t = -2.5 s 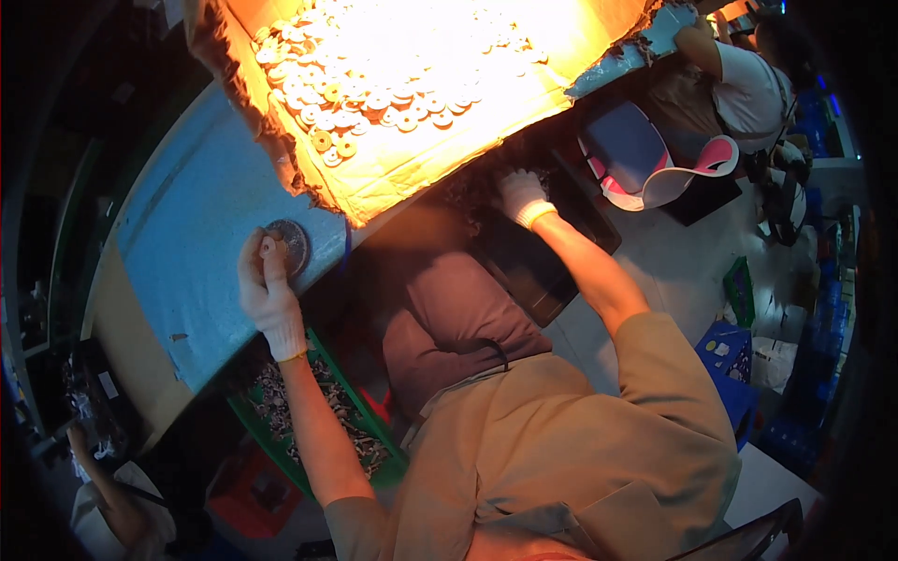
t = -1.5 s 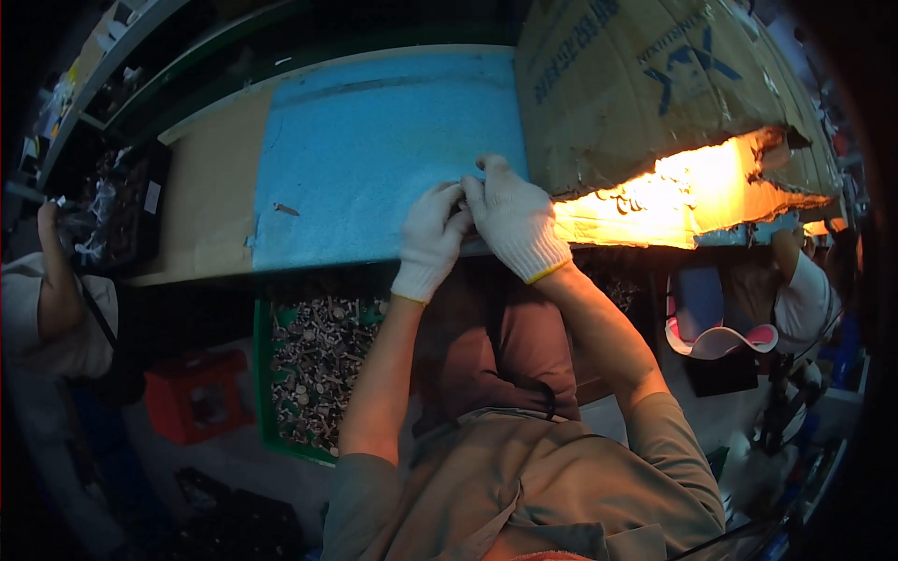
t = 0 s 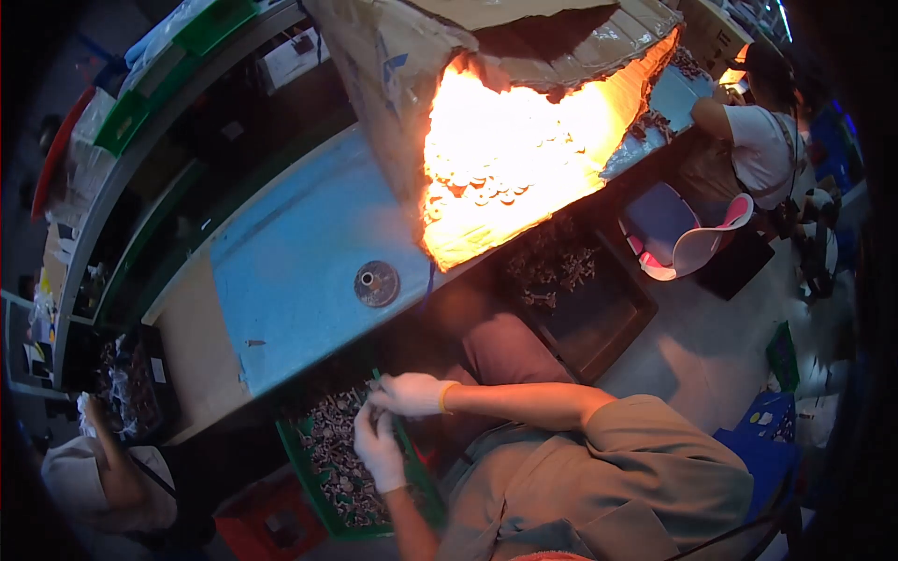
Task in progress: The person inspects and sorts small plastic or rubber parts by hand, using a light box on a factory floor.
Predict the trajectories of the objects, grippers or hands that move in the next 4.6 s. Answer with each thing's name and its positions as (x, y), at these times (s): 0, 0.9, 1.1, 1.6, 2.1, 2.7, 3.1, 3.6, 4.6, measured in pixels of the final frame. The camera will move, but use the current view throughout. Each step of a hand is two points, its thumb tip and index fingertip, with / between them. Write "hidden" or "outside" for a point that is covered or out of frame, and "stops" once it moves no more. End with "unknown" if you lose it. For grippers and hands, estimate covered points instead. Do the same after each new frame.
left hand: (379, 412)/(367, 403) (390, 281)/(375, 261) (392, 287)/(375, 265) (386, 283)/(363, 258) (382, 289)/(365, 260) (360, 281)/(350, 268) (364, 282)/(356, 270) (377, 288)/(369, 274) (384, 276)/(373, 258)
right hand: (377, 403)/(392, 392) (483, 154)/(487, 145) (498, 161)/(500, 151) (382, 279)/(376, 269) (384, 286)/(370, 275) (551, 306)/(556, 298) (570, 285)/(568, 274) (572, 309)/(572, 300) (367, 274)/(372, 248)

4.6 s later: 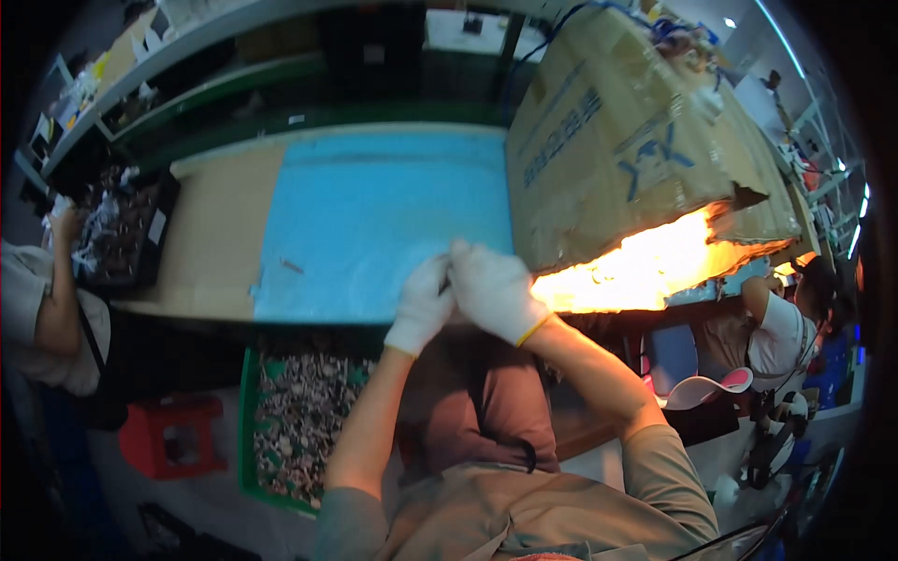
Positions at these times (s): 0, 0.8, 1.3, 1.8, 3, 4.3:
left hand: (462, 276)/(458, 254) (442, 243)/(453, 234) (422, 341)/(444, 339) (330, 427)/(317, 414) (456, 288)/(453, 263) (441, 275)/(427, 256)
right hand: (455, 267)/(470, 246) (454, 286)/(457, 254) (435, 342)/(443, 321) (408, 412)/(406, 391) (501, 313)/(500, 307) (541, 382)/(550, 369)

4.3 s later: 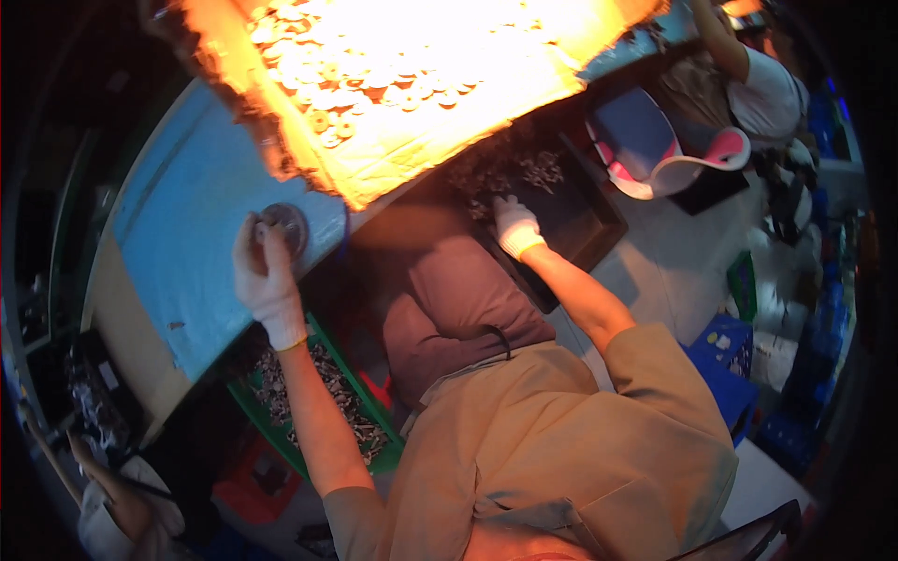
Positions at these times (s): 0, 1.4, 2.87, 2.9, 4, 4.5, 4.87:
small brown plastic figure: hidden (268, 206) (264, 221) (265, 225) (341, 286) (387, 329) hidden
small tan plastic disc: (267, 224) hidden hidden hidden (346, 303) hidden hidden
left hand: (276, 228)/(257, 215) (291, 218)/(266, 199) (253, 254)/(279, 228) (261, 259)/(280, 235) (339, 333)/(350, 305) (389, 343)/(360, 329) (297, 380)/(301, 364)
right hand: (499, 224)/(503, 204) (276, 210)/(274, 185) (254, 245)/(272, 206) (256, 244)/(277, 216) (329, 287)/(336, 270) (355, 296)/(371, 319) (378, 325)/(382, 323)

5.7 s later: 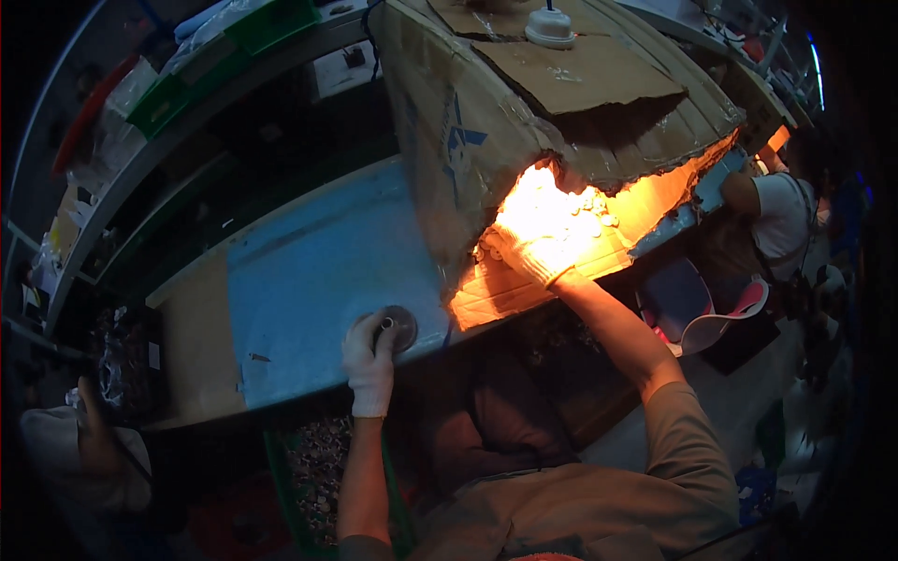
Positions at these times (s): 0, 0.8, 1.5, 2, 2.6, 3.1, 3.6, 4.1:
small brown plastic figure: hidden hidden hidden hidden (577, 360) (394, 302) (387, 313) hidden
small tan plastic disc: hidden (392, 308) (381, 309) (374, 311) (371, 309) hidden hidden hidden
left hand: (389, 328)/(378, 314) (395, 319)/(379, 293) (376, 316)/(367, 297) (374, 314)/(365, 301) (374, 312)/(364, 298) (398, 317)/(385, 297) (383, 314)/(366, 292) (383, 288)/(388, 274)
right hand: (483, 244)/(493, 243) (394, 305)/(393, 298) (394, 324)/(398, 311) (580, 346)/(584, 328) (589, 352)/(570, 349) (384, 302)/(405, 281) (387, 309)/(399, 290) (406, 315)/(406, 294)

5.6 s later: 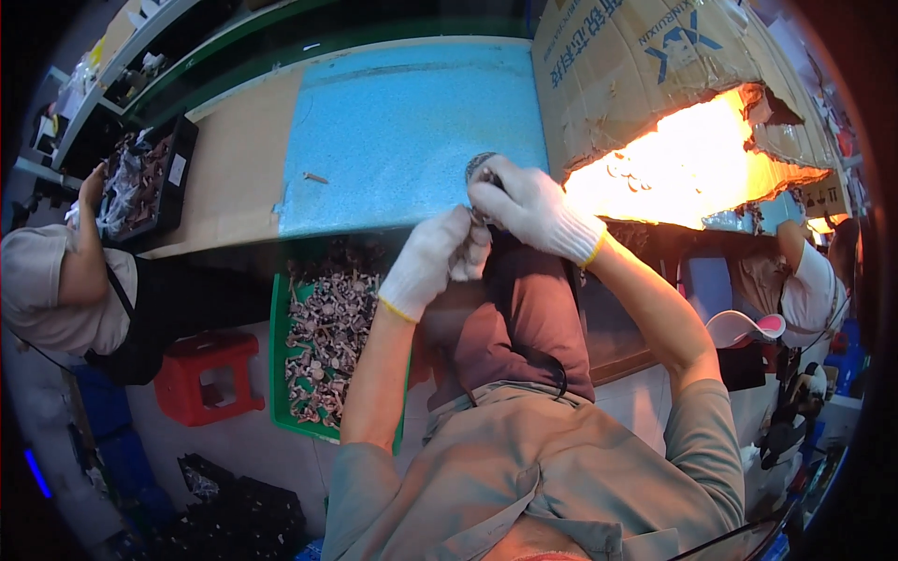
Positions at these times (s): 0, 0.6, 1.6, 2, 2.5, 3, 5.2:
small brown plastic figure: (480, 215) (506, 292) (514, 297) (477, 303) hidden hidden hidden
left hand: (462, 205)/(478, 242) (486, 295)/(501, 333) (519, 307)/(511, 283) (482, 312)/(470, 296) (403, 287)/(395, 272) (450, 208)/(441, 194) (494, 185)/(479, 152)
right hand: (478, 195)/(485, 192) (512, 283)/(509, 274) (523, 272)/(506, 288) (486, 284)/(474, 294) (637, 133)/(629, 114) (625, 128)/(621, 112) (521, 227)/(521, 192)

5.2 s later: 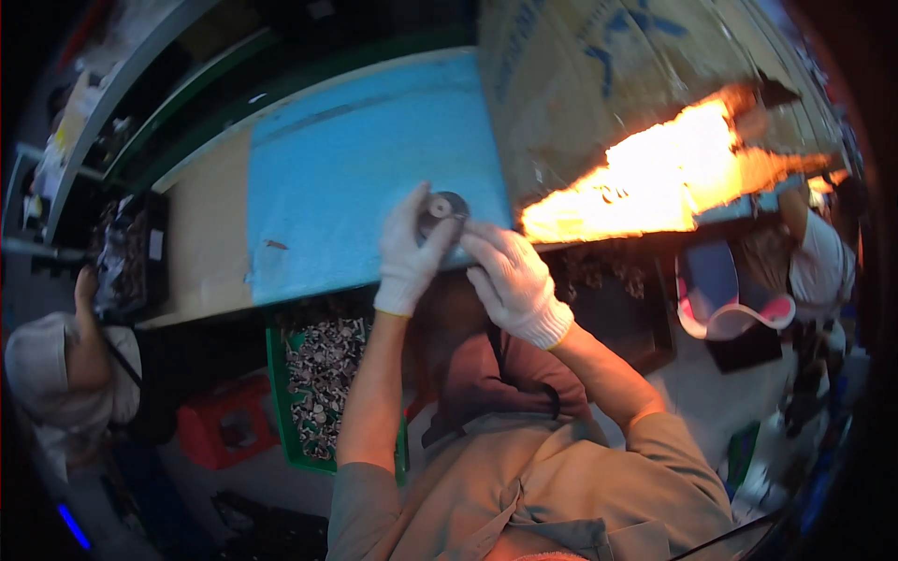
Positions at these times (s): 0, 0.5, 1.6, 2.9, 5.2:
small tan plastic disc: (441, 208) (411, 209) hidden hidden hidden
left hand: (445, 223)/(424, 189) (418, 212)/(403, 194) (444, 216)/(430, 193) (448, 167)/(426, 153) (426, 256)/(406, 229)
right hand: (477, 270)/(466, 236) (596, 294)/(603, 290) (440, 224)/(447, 208) (456, 209)/(442, 178) (595, 132)/(600, 118)

